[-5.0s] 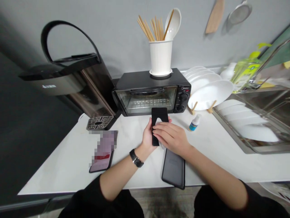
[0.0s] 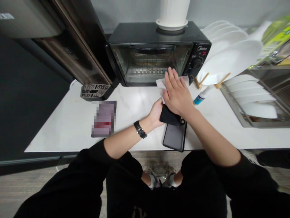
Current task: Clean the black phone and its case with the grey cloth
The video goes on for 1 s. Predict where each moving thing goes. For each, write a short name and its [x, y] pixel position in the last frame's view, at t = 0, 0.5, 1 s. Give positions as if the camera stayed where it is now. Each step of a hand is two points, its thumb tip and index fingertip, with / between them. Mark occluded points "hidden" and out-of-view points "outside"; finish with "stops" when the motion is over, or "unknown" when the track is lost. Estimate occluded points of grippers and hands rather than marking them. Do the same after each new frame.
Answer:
light grey cloth: [169, 87] [161, 88] [167, 91]
right hand: [162, 93]/[163, 75] [158, 94]/[158, 76] [175, 85]/[168, 84]

